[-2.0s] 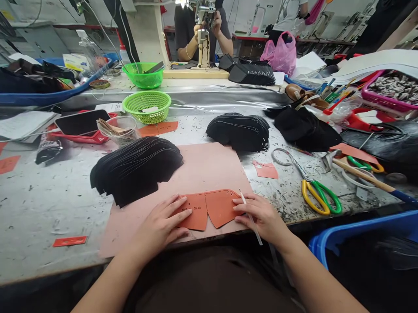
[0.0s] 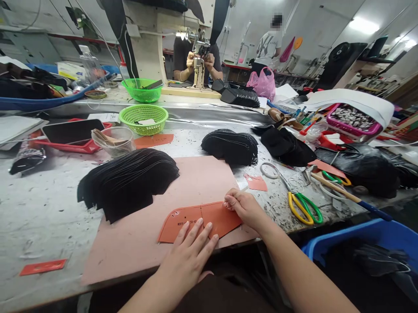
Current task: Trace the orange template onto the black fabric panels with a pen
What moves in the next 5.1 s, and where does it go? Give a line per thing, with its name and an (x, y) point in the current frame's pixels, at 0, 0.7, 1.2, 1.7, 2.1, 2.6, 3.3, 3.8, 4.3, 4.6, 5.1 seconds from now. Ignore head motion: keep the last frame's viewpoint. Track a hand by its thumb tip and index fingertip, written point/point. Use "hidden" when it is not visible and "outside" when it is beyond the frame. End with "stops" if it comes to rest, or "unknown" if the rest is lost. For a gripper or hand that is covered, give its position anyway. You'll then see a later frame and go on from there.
orange template: (201, 220) (200, 222) (198, 228) (218, 146) (234, 170) (196, 220) stops
white marking pen: (239, 194) (231, 205) (226, 212) (240, 158) (259, 179) (220, 205) (236, 228) (236, 230) (239, 202) (234, 195) (227, 194)
black fabric panel: hidden hidden (200, 244) (217, 157) (230, 145) stops
black fabric panel: (128, 187) (128, 187) (128, 187) (128, 187) (166, 193) hidden hidden hidden hidden hidden hidden
left hand: (206, 269)/(217, 236) (213, 264)/(220, 238) (191, 239)/(193, 218) (124, 210)/(135, 207) (149, 218)/(157, 216) (177, 244)/(184, 229) (177, 244)/(181, 230) (209, 276)/(214, 238) stops
right hand: (226, 196)/(226, 205) (177, 215)/(176, 222) (221, 217)/(219, 212) (234, 155)/(237, 156) (251, 175)/(250, 173) (215, 207)/(214, 205) (225, 227)/(223, 226) (225, 227)/(222, 228) (232, 198)/(230, 206) (221, 199)/(222, 206) (215, 198)/(217, 205)

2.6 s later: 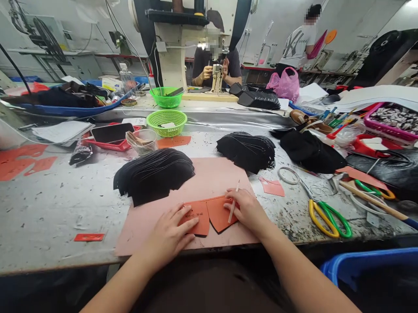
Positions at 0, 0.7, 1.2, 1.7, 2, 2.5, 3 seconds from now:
orange template: (209, 214) (210, 217) (208, 217) (208, 216) (208, 215) (208, 217) (198, 219)
white marking pen: (233, 203) (248, 226) (248, 228) (252, 201) (248, 195) (240, 192) hidden
left hand: (192, 232)/(198, 221) (191, 233)/(196, 222) (220, 267)/(226, 233) (221, 263)/(224, 232) (222, 263)/(224, 231) (221, 265)/(225, 233) (219, 252)/(226, 232)
right hand: (228, 205)/(227, 203) (237, 224)/(235, 223) (237, 224)/(234, 224) (245, 197)/(242, 205) (234, 197)/(234, 204) (228, 196)/(230, 203) (195, 203)/(193, 210)

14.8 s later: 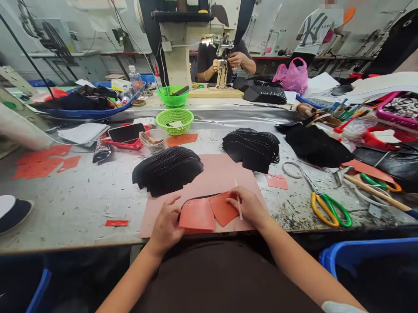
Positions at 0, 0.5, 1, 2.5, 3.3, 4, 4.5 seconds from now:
orange template: (209, 211) (211, 205) (211, 207) (194, 209) (206, 208) (247, 149) (263, 153)
white marking pen: (238, 200) (246, 208) (247, 214) hidden (227, 199) (267, 159) (288, 180)
black fabric panel: (199, 197) hidden hidden hidden hidden (246, 154) (248, 150)
black fabric panel: (167, 172) (167, 172) (167, 172) (167, 172) (167, 172) (164, 171) (205, 189)
left hand: (183, 216)/(182, 210) (196, 221)/(198, 208) (198, 220)/(199, 209) (218, 229)/(225, 216) (212, 226)/(217, 208) (166, 182)/(173, 182) (195, 182)/(200, 183)
right hand: (228, 199)/(229, 198) (234, 210)/(233, 203) (235, 211)/(234, 209) (202, 193)/(201, 197) (218, 200)/(217, 197) (264, 155)/(259, 154) (280, 166)/(278, 166)

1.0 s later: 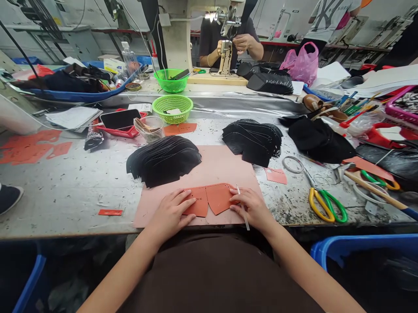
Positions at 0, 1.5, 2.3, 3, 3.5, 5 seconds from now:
orange template: (207, 199) (189, 200) (201, 200) (247, 140) (264, 146) (202, 195)
white marking pen: (243, 208) hidden (223, 191) (268, 152) (288, 175) (236, 198)
black fabric panel: (163, 163) (163, 163) (163, 163) (159, 161) (202, 181) hidden
left hand: (193, 213)/(194, 201) (213, 221)/(220, 209) (207, 218)/(212, 201) (160, 172)/(168, 173) (191, 174)/(196, 175) (214, 231)/(220, 211)
right hand: (231, 204)/(230, 202) (197, 185)/(197, 189) (214, 193)/(213, 189) (265, 147)/(259, 147) (281, 160)/(278, 159) (226, 202)/(223, 195)

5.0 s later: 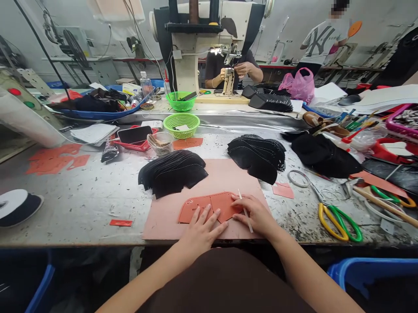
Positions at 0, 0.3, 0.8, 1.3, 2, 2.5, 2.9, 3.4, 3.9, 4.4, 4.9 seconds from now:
orange template: (210, 207) (210, 205) (210, 205) (210, 205) (208, 208) (207, 209) (208, 209) (257, 157) (230, 168) (209, 207) (211, 207)
white marking pen: (245, 210) (254, 191) (242, 185) (240, 187) hidden hidden (234, 202) (278, 173) (267, 173) (240, 204) (245, 221)
black fabric panel: hidden hidden hidden hidden hidden hidden hidden (252, 165) (259, 151) stops
black fabric panel: (172, 176) (172, 176) (172, 176) (172, 176) (172, 176) (172, 176) (172, 176) (169, 176) (213, 208) hidden hidden
left hand: (223, 245)/(228, 224) (214, 230)/(224, 218) (216, 230)/(223, 217) (216, 229)/(224, 217) (218, 232)/(226, 219) (220, 235)/(225, 220) (174, 195)/(181, 186) (161, 191)/(172, 178) (196, 200)/(206, 191) (190, 220)/(196, 211) (192, 218)/(195, 211)
right hand: (235, 215)/(232, 207) (245, 185)/(238, 189) (233, 185)/(234, 192) (232, 186)/(231, 192) (191, 198)/(190, 203) (199, 196)/(198, 202) (226, 206)/(226, 201) (276, 164)/(270, 163) (251, 170)/(253, 169) (229, 208)/(230, 203) (234, 219)/(231, 217)

